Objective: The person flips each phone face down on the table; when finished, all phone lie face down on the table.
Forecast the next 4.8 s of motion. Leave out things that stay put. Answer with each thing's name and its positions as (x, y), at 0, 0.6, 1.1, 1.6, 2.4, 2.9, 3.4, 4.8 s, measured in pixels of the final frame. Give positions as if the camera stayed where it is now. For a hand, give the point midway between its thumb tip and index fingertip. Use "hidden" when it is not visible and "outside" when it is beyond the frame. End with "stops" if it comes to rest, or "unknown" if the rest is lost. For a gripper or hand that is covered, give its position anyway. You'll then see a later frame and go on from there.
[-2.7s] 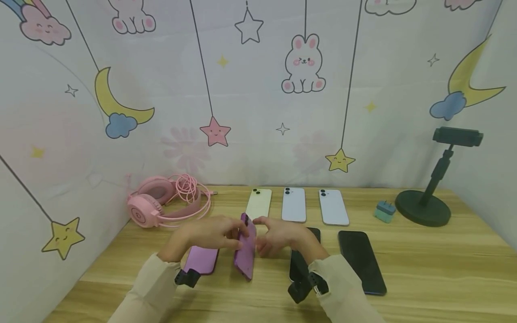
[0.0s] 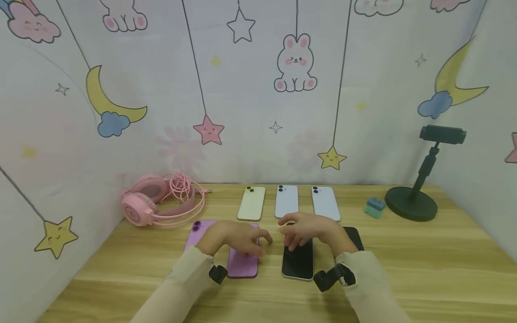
left hand: (263, 249) (279, 248) (290, 242) (293, 244) (293, 243) (295, 241) (295, 237) (290, 240)
right hand: (275, 226) (294, 225) (302, 226) (301, 225) (300, 220) (300, 216) (297, 212) (290, 217)

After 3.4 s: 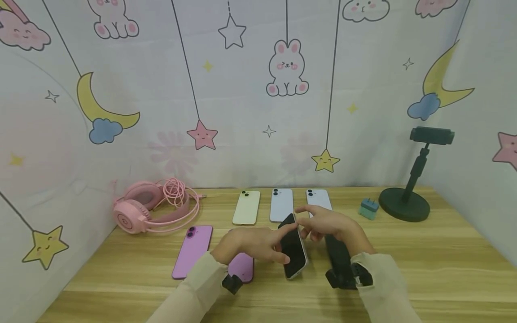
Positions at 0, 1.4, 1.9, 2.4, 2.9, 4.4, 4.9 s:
left hand: (289, 240) (285, 243) (286, 243) (284, 241) (277, 243) (290, 254) (306, 252)
right hand: (291, 215) (284, 220) (284, 222) (285, 225) (287, 224) (299, 230) (315, 228)

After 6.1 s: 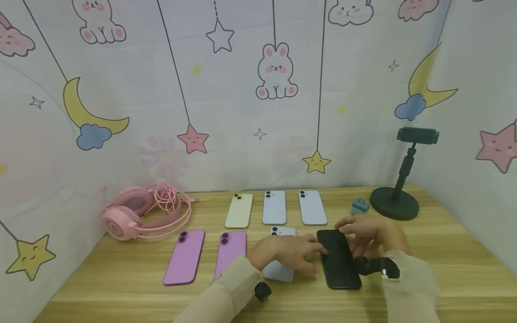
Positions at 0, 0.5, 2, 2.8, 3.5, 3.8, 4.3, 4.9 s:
blue smartphone: (338, 258) (337, 256) (326, 251) (320, 251) (315, 254) (316, 254) (318, 252) (321, 253)
left hand: (317, 260) (315, 260) (324, 248) (316, 252) (306, 253) (307, 254) (312, 253) (313, 256)
right hand: (334, 228) (331, 224) (317, 212) (312, 223) (312, 227) (315, 226) (318, 224) (321, 223)

